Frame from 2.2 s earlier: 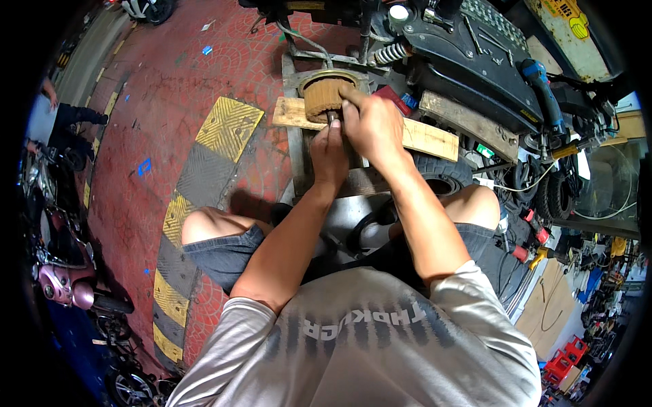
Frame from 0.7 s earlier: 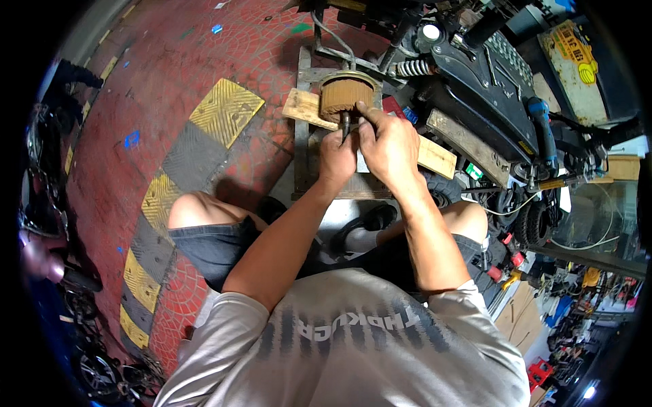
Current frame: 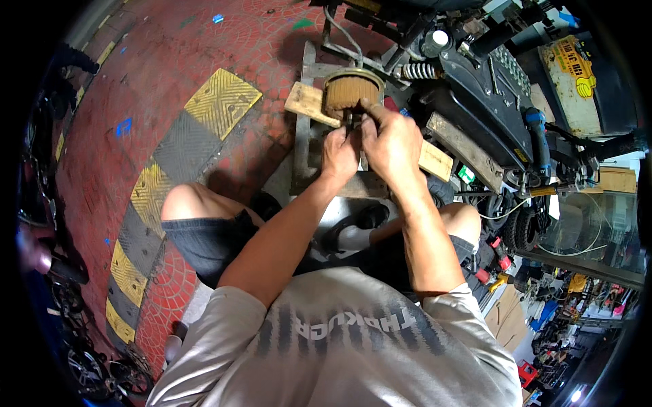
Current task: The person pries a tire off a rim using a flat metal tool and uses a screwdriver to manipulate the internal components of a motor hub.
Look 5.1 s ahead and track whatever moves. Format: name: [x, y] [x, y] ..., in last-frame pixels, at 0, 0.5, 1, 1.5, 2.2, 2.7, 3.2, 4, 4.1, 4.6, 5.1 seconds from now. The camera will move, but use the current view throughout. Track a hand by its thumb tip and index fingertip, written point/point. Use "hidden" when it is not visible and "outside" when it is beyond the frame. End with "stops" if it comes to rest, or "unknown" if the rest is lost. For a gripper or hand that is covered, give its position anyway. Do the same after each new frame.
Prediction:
left hand: [361, 126]/[362, 132] [358, 127]/[357, 133] [360, 127]/[361, 130] [358, 130]/[356, 137] [359, 129]/[352, 146] [354, 128]/[349, 146] [350, 133]/[346, 146] [355, 125]/[353, 146] [355, 123]/[353, 144] [356, 121]/[355, 142] [356, 122]/[354, 137]
right hand: [366, 117]/[365, 101] [362, 100]/[361, 86] [362, 115]/[362, 100] [363, 103]/[362, 89] [375, 85]/[381, 81] [372, 87]/[380, 85] [364, 96]/[370, 93] [365, 97]/[371, 93] [364, 100]/[372, 95] [363, 81]/[374, 79] [360, 92]/[371, 89]

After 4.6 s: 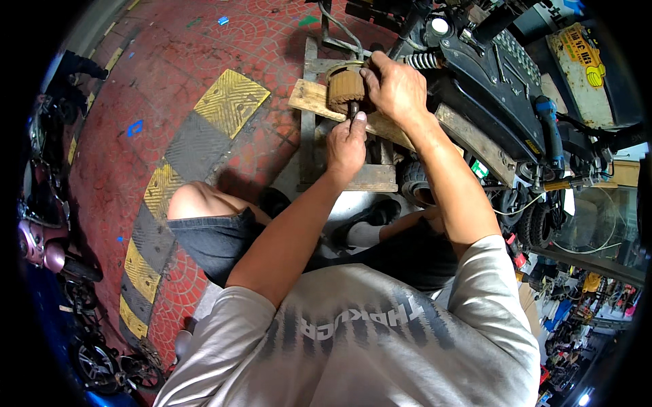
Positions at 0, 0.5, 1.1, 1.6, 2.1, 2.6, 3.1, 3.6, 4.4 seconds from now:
right hand: [363, 74]/[375, 71] [361, 85]/[372, 82] [361, 80]/[371, 75] [362, 87]/[374, 82] [364, 75]/[379, 71] [362, 78]/[375, 71] [361, 87]/[373, 81] [361, 76]/[372, 70] [367, 84]/[377, 75]

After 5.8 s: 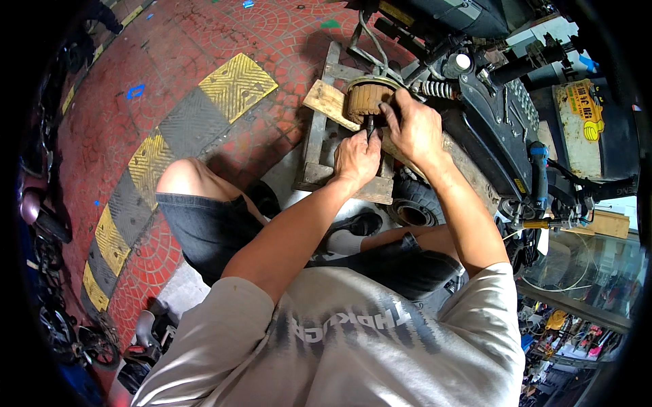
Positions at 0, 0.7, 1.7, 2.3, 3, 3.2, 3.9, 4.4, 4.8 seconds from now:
left hand: [378, 131]/[371, 141] [377, 130]/[370, 142] [369, 130]/[361, 146] [373, 132]/[363, 146] [371, 131]/[364, 148] [370, 131]/[363, 147] [371, 136]/[368, 146] [359, 125]/[359, 135] [353, 114]/[342, 133]
right hand: [386, 104]/[401, 103] [390, 108]/[402, 110] [396, 95]/[408, 98] [398, 103]/[407, 101] [392, 94]/[400, 97] [387, 95]/[396, 97] [392, 113]/[398, 112] [381, 110]/[392, 106] [388, 90]/[396, 88]

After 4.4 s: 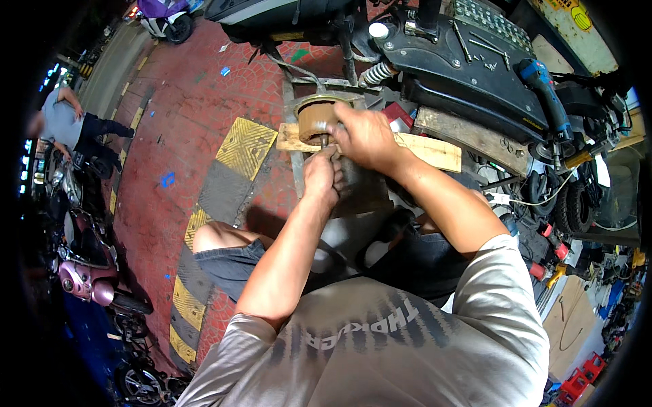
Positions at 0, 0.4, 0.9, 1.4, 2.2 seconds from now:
left hand: [332, 145]/[335, 154] [319, 139]/[323, 158] [321, 137]/[319, 150] [325, 140]/[325, 153] [329, 139]/[330, 155]
right hand: [334, 125]/[343, 115] [330, 103]/[338, 96] [326, 105]/[334, 99] [327, 122]/[339, 115] [329, 113]/[341, 109]

